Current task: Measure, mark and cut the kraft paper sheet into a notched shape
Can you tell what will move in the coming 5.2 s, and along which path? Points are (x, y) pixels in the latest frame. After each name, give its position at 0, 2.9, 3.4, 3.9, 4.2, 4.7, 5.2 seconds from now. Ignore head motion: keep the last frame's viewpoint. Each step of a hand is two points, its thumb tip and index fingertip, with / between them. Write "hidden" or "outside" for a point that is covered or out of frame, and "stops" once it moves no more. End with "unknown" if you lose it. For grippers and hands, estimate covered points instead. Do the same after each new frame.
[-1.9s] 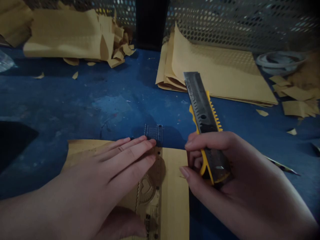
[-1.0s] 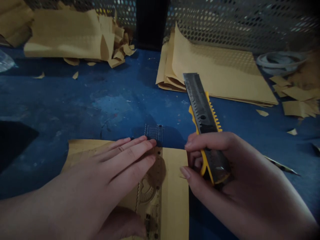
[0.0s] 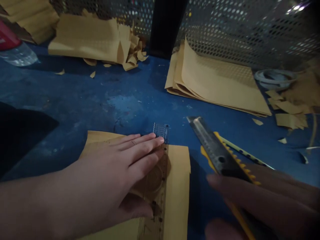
yellow utility knife: hidden hidden hidden hidden (218, 153) (268, 163) (244, 200)
clear plastic ruler: (157, 183) (157, 189) (156, 188) (156, 191) (154, 193) (153, 201) (154, 193)
kraft paper sheet being notched: (131, 197) (131, 197) (131, 197) (131, 197) (131, 197) (115, 230) outside
small kraft paper offcut: hidden hidden hidden (179, 158) (180, 159) (195, 161) (128, 71)
left hand: (149, 203)/(163, 153) (152, 207)/(164, 153) (151, 206)/(163, 153) (150, 202)/(162, 156) (150, 210)/(156, 169) outside/(189, 188) (135, 114)/(133, 83)

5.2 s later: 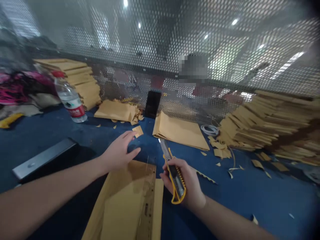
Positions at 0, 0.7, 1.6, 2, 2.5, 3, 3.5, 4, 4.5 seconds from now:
yellow utility knife: (173, 173) (164, 193) (184, 171) (184, 172) (184, 169) (199, 209) (206, 218) (196, 225) (193, 222)
clear plastic ruler: (148, 199) (148, 199) (148, 199) (166, 186) (159, 180) (159, 190) (158, 193) (156, 185) (159, 186)
kraft paper sheet being notched: (127, 203) (124, 217) (152, 196) (153, 192) (146, 169) stops
left hand: (140, 148)/(140, 135) (133, 134)/(132, 128) (155, 181)/(161, 166) outside/(177, 180) (154, 205)/(165, 181) outside/(171, 203) (154, 234)/(162, 199) (154, 212)/(161, 179) (159, 225)/(164, 179)
right hand: (163, 173)/(166, 165) (153, 194)/(153, 178) (177, 171)/(177, 160) (177, 168)/(178, 160) (177, 168)/(177, 159) (184, 197)/(188, 193) (185, 208)/(188, 196) (185, 222)/(187, 214) (186, 220)/(186, 218)

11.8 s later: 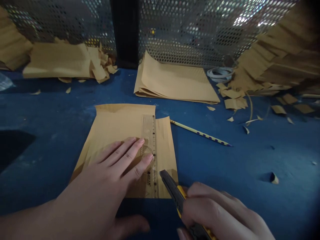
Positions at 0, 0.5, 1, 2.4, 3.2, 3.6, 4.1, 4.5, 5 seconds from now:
yellow utility knife: hidden hidden (185, 210) (190, 218) (179, 228) (192, 236) outside (211, 209) (213, 205)
clear plastic ruler: (150, 162) (149, 162) (149, 162) (149, 161) (150, 162) (148, 167) (148, 167) (145, 166) (144, 166)
left hand: (145, 216)/(153, 154) (144, 221)/(152, 155) (145, 218)/(152, 155) (148, 223)/(153, 155) (149, 218)/(153, 156) (157, 230)/(152, 157) (153, 227)/(151, 156) (152, 224)/(149, 156) (150, 226)/(146, 159)

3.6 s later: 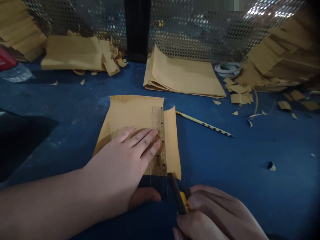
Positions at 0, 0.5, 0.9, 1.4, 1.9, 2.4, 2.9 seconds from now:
yellow utility knife: (197, 197) (214, 201) (214, 179) (216, 176) (205, 180) (224, 179) (214, 168)
clear plastic ruler: (158, 149) (158, 150) (156, 149) (155, 149) (117, 139) (146, 156) (151, 162)
left hand: (167, 196)/(161, 142) (163, 195)/(161, 141) (162, 193)/(158, 141) (161, 195)/(156, 143) (122, 160)/(119, 140) (139, 179)/(152, 164) (148, 188)/(161, 170)

